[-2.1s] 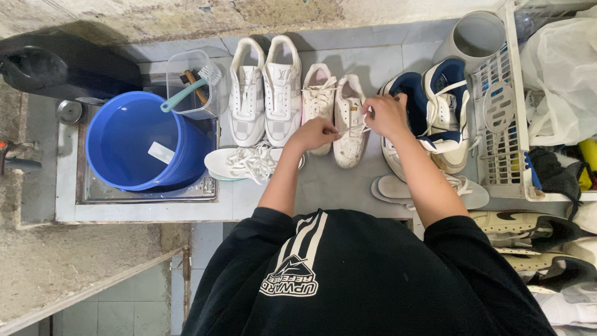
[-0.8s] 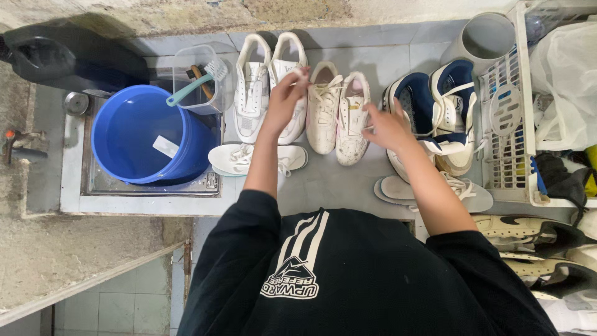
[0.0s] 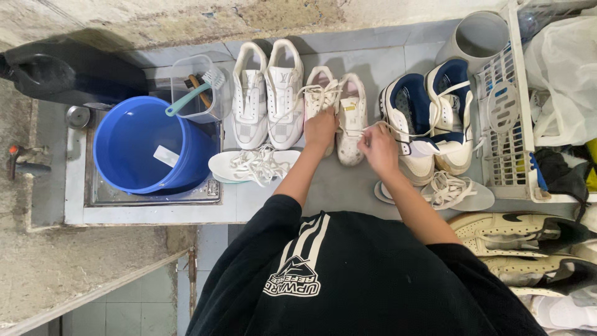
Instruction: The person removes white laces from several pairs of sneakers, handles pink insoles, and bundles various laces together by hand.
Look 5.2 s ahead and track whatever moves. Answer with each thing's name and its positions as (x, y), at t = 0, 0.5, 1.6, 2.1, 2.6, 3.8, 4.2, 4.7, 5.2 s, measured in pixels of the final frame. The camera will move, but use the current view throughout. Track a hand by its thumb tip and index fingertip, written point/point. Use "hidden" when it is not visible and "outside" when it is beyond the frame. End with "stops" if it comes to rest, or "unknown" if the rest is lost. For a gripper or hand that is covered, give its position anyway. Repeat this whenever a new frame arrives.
white shoelace: (375, 126) (374, 126) (382, 123) (373, 120) (396, 131) (373, 130) (374, 134) (374, 130) (366, 132)
left hand: (337, 119)/(330, 118) (339, 118)/(331, 118) (337, 118)/(332, 118) (336, 121)/(331, 117) (350, 135)/(350, 123) (345, 134)/(339, 132) (355, 144)/(350, 132) (350, 136)/(349, 140) (336, 134)/(344, 134)
right hand: (361, 139)/(367, 134) (354, 134)/(354, 131) (398, 125)/(402, 110) (378, 118)/(378, 115) (409, 111)/(410, 97) (363, 130)/(363, 121) stops

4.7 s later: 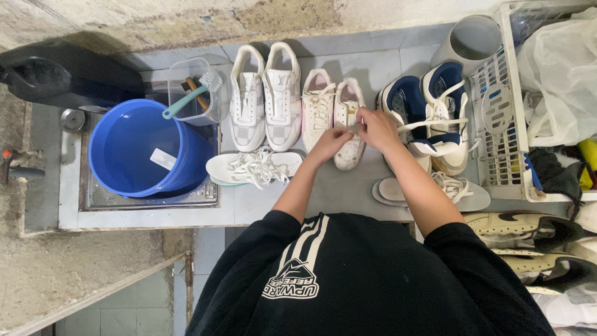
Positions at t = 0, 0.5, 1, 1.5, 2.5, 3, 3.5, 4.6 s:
white shoelace: (373, 128) (366, 129) (342, 131) (324, 126) (346, 123) (362, 113) (367, 113) (405, 80)
left hand: (349, 134)/(349, 138) (336, 132)/(343, 132) (313, 124)/(320, 127) (286, 120)/(293, 125) (317, 79)/(321, 81) (347, 105)/(348, 95) (353, 153)/(350, 121) (354, 142)/(346, 117)
right hand: (363, 128)/(361, 121) (363, 127)/(362, 122) (363, 127)/(362, 124) (364, 128)/(363, 125) (369, 140)/(367, 126) (375, 103)/(374, 88) (351, 144)/(354, 140) (497, 68)/(481, 72)

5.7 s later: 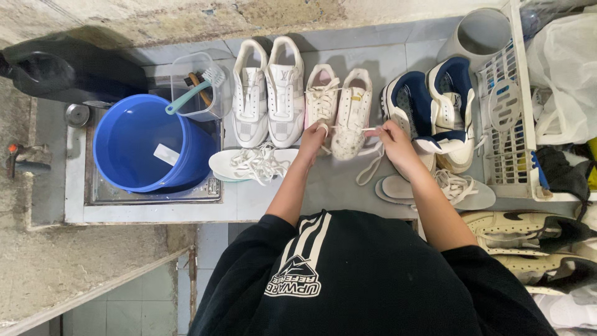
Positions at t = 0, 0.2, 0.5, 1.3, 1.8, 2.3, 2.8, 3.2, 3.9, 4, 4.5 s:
stained white and pink sneaker: (352, 115) (350, 117) (353, 122) (354, 122) (362, 119) (361, 119) (356, 120) (353, 124) (353, 124) (349, 125) (354, 103)
white shoelace: (368, 149) (368, 150) (360, 147) (367, 145) (384, 141) (352, 140) (314, 141) (351, 105) (321, 180) stops
left hand: (324, 129)/(329, 129) (326, 130)/(326, 133) (349, 136)/(331, 140) (353, 137)/(345, 134) (359, 137)/(352, 133) (344, 143)/(349, 145) (307, 126)/(308, 134) (345, 116)/(345, 85) (309, 171)/(311, 153) (313, 172)/(317, 158) (312, 139)/(313, 130)
right hand: (379, 131)/(380, 136) (380, 130)/(377, 137) (367, 140)/(366, 137) (374, 131)/(376, 137) (406, 114)/(407, 120) (361, 149)/(364, 143) (359, 142)/(359, 135) (367, 114)/(361, 103) (359, 161)/(366, 151) (353, 149)/(369, 133) (347, 105)/(357, 92)

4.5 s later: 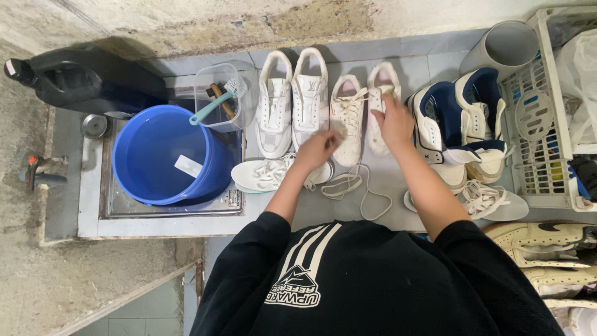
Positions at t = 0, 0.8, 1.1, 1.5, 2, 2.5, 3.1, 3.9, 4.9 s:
stained white and pink sneaker: (383, 107) (392, 96) stops
white and pink sneaker: (347, 120) (347, 120) (347, 120) (350, 116) (351, 117) (352, 121) (358, 121) (358, 131) (359, 131)
white shoelace: (351, 108) (353, 97) (351, 104) (354, 105) (357, 102) (355, 109) (360, 108) (352, 116) (362, 116)
left hand: (338, 144)/(338, 134) (286, 91)/(286, 90) (333, 118)/(335, 112) (348, 113)/(346, 99) (333, 66)/(335, 66) (352, 100)/(352, 91) (340, 104)/(341, 93) (352, 124)/(339, 109) (349, 100)/(340, 94)
right hand: (373, 110)/(384, 97) (442, 101)/(448, 100) (393, 115)/(389, 108) (361, 113)/(364, 102) (419, 52)/(409, 69) (358, 109)/(359, 103) (374, 117)/(380, 111) (358, 125)/(357, 108) (371, 103)/(373, 93)

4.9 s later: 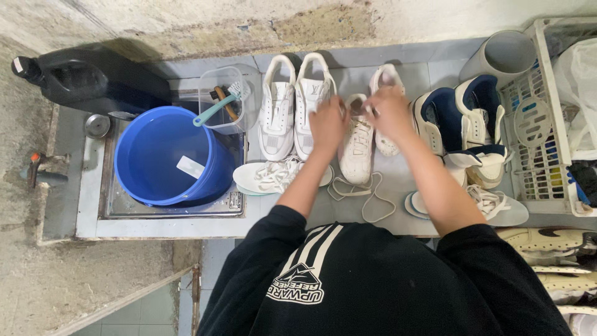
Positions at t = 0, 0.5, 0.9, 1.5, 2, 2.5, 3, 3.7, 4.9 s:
white shoelace: (359, 124) (356, 123) (372, 126) (359, 129) (370, 127) (369, 126) (366, 122) (363, 124) (354, 122)
left hand: (346, 109)/(338, 103) (358, 121)/(343, 128) (352, 121)/(342, 125) (351, 124)/(333, 117) (350, 126)/(343, 126) (347, 125)/(341, 125) (367, 128)/(362, 117) (354, 124)/(353, 108) (337, 122)/(330, 115)
right hand: (369, 112)/(370, 102) (362, 130)/(361, 121) (386, 135)/(397, 126) (369, 128)/(366, 122) (386, 156)/(382, 138) (383, 112)/(385, 110) (371, 123)/(374, 116) (367, 131)/(374, 121) (368, 132)/(374, 122)

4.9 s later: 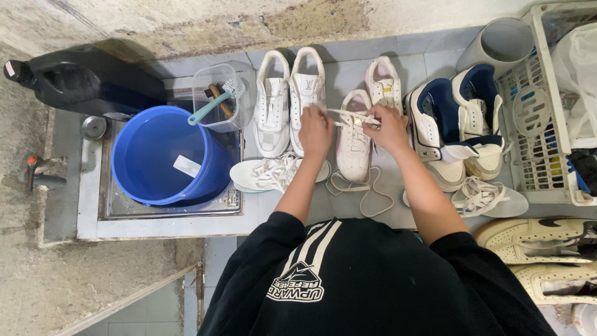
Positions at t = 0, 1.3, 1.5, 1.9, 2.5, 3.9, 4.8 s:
white shoelace: (349, 118) (353, 124) (351, 124) (357, 129) (356, 117) (352, 119) (364, 132)
left hand: (332, 118)/(325, 111) (341, 109)/(341, 110) (333, 108)/(335, 109) (333, 77)/(334, 81) (343, 109)/(331, 105) (350, 126)/(335, 126) (334, 120)/(331, 124)
right hand: (363, 127)/(369, 117) (361, 128)/(367, 117) (365, 127)/(370, 120) (368, 140)/(373, 135) (365, 124)/(372, 116) (355, 133)/(356, 129) (378, 139)/(386, 136)

